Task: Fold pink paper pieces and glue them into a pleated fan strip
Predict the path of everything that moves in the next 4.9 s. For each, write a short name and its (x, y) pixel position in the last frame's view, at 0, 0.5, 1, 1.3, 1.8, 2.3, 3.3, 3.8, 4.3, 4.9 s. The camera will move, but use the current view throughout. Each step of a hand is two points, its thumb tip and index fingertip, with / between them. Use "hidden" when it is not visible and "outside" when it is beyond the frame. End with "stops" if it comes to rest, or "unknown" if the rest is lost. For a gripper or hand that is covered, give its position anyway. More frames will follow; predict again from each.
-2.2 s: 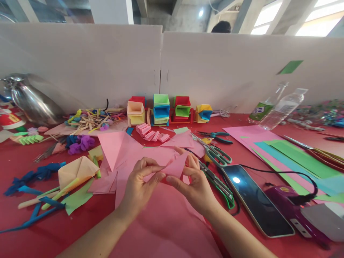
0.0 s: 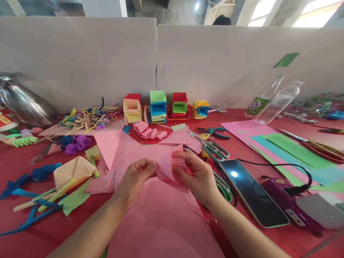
small folded pink paper: (170, 166) (165, 165) (164, 168) (164, 171) (164, 169) (163, 172) (170, 170) (168, 170) (168, 169) (162, 168)
left hand: (158, 163)/(162, 168) (156, 160)/(158, 172) (156, 163)/(155, 171) (158, 164)/(159, 161) (161, 169)/(164, 163) (163, 172)/(163, 167) (159, 176)/(166, 175) (160, 173)/(165, 172) (161, 170)/(163, 172) (165, 176)/(165, 172)
right hand: (175, 167)/(171, 158) (172, 167)/(169, 157) (171, 169)/(168, 159) (171, 169)/(167, 159) (173, 164)/(172, 166) (168, 170)/(170, 170) (171, 171)/(168, 169) (171, 170)/(166, 172) (168, 171)/(165, 171) (169, 167)/(174, 172)

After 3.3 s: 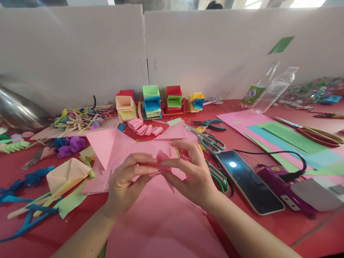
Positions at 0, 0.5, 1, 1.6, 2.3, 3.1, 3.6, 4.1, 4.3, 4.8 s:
small folded pink paper: (163, 166) (162, 166) (162, 165) (157, 165) (158, 167) (158, 176) (158, 172) (158, 170) (159, 169) (160, 174)
left hand: (153, 172)/(159, 171) (154, 170)/(159, 168) (155, 166)/(157, 168) (160, 172)/(160, 168) (158, 175)/(158, 162) (162, 182)/(158, 179) (163, 180)/(166, 163) (161, 175)/(161, 162) (159, 173)/(158, 161) (160, 177)/(161, 178)
right hand: (165, 167)/(161, 165) (165, 166)/(161, 168) (163, 167)/(159, 167) (164, 163)/(169, 167) (164, 166)/(167, 170) (162, 177)/(169, 181) (162, 174)/(159, 177) (165, 167)/(167, 174) (165, 171)/(167, 176) (166, 174)/(164, 179)

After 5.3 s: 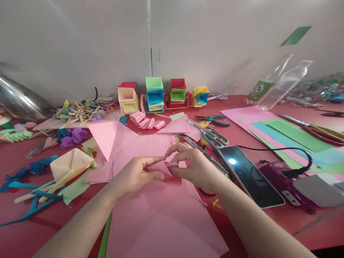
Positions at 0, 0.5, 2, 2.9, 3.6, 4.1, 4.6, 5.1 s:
small folded pink paper: (163, 166) (160, 164) (162, 161) (163, 160) stops
left hand: (166, 173)/(169, 166) (165, 168)/(167, 168) (155, 162)/(164, 158) (160, 159)/(163, 155) (162, 160)/(168, 158) (159, 157)/(160, 163) (152, 151)/(157, 157) (155, 152)/(155, 157)
right hand: (170, 169)/(168, 174) (167, 163)/(168, 171) (164, 162)/(163, 157) (169, 155)/(168, 157) (163, 160)/(164, 158) (164, 160)/(168, 162) (165, 158)/(170, 162) (169, 154)/(175, 160)

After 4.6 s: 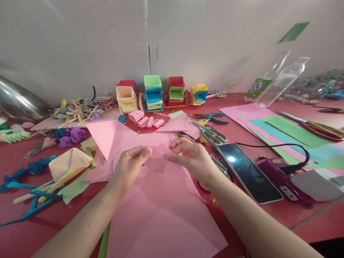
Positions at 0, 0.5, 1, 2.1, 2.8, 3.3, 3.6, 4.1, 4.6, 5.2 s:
small folded pink paper: (160, 156) (161, 156) (161, 152) (159, 156) (149, 142) (159, 141) (158, 147) (160, 149) (159, 152) (159, 154)
left hand: (151, 149)/(156, 155) (154, 150)/(154, 156) (152, 149)/(151, 154) (160, 159)/(153, 167) (144, 150)/(150, 146) (167, 165)/(147, 132) (158, 153)/(161, 152) (162, 157)/(161, 163) (161, 155)/(161, 163) (163, 157)/(165, 156)
right hand: (164, 156)/(169, 160) (168, 152)/(175, 157) (171, 149)/(177, 153) (165, 158)/(166, 157) (162, 159)/(161, 161) (170, 147)/(168, 157) (169, 150)/(166, 154) (169, 148)/(163, 149) (165, 152)/(165, 155) (164, 153)/(165, 157)

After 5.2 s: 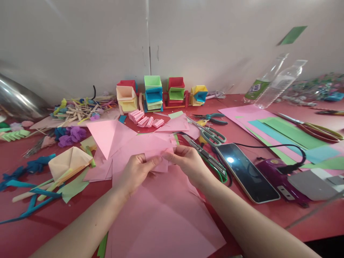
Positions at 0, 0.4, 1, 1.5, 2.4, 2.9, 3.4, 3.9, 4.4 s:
left hand: (163, 156)/(165, 155) (163, 156)/(165, 153) (162, 155)/(164, 152) (163, 157)/(165, 162) (162, 156)/(160, 164) (152, 152)/(149, 162) (159, 158)/(151, 167) (154, 158)/(151, 166) (158, 159)/(150, 166)
right hand: (164, 152)/(165, 156) (163, 152)/(166, 159) (163, 150)/(167, 158) (169, 145)/(174, 153) (166, 148)/(166, 154) (172, 151)/(166, 149) (169, 157)/(178, 162) (169, 157)/(175, 160) (167, 161)/(176, 165)

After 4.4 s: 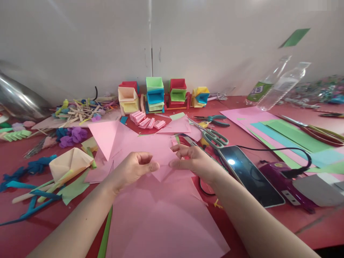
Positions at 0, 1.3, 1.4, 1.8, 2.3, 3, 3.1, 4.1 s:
small folded pink paper: (162, 162) (161, 156) (159, 156) (157, 148) (160, 156) (153, 158) (153, 157) (156, 159)
left hand: (159, 161)/(152, 168) (157, 158)/(156, 153) (163, 163)/(161, 167) (157, 151)/(160, 150) (158, 153)/(157, 154) (156, 154)/(156, 156) (155, 153)/(155, 156) (155, 159)/(159, 161)
right hand: (169, 164)/(178, 167) (170, 157)/(180, 162) (170, 153)/(172, 158) (166, 154)/(162, 142) (163, 159)/(164, 158) (160, 162)/(166, 170) (160, 162)/(165, 171) (167, 157)/(164, 163)

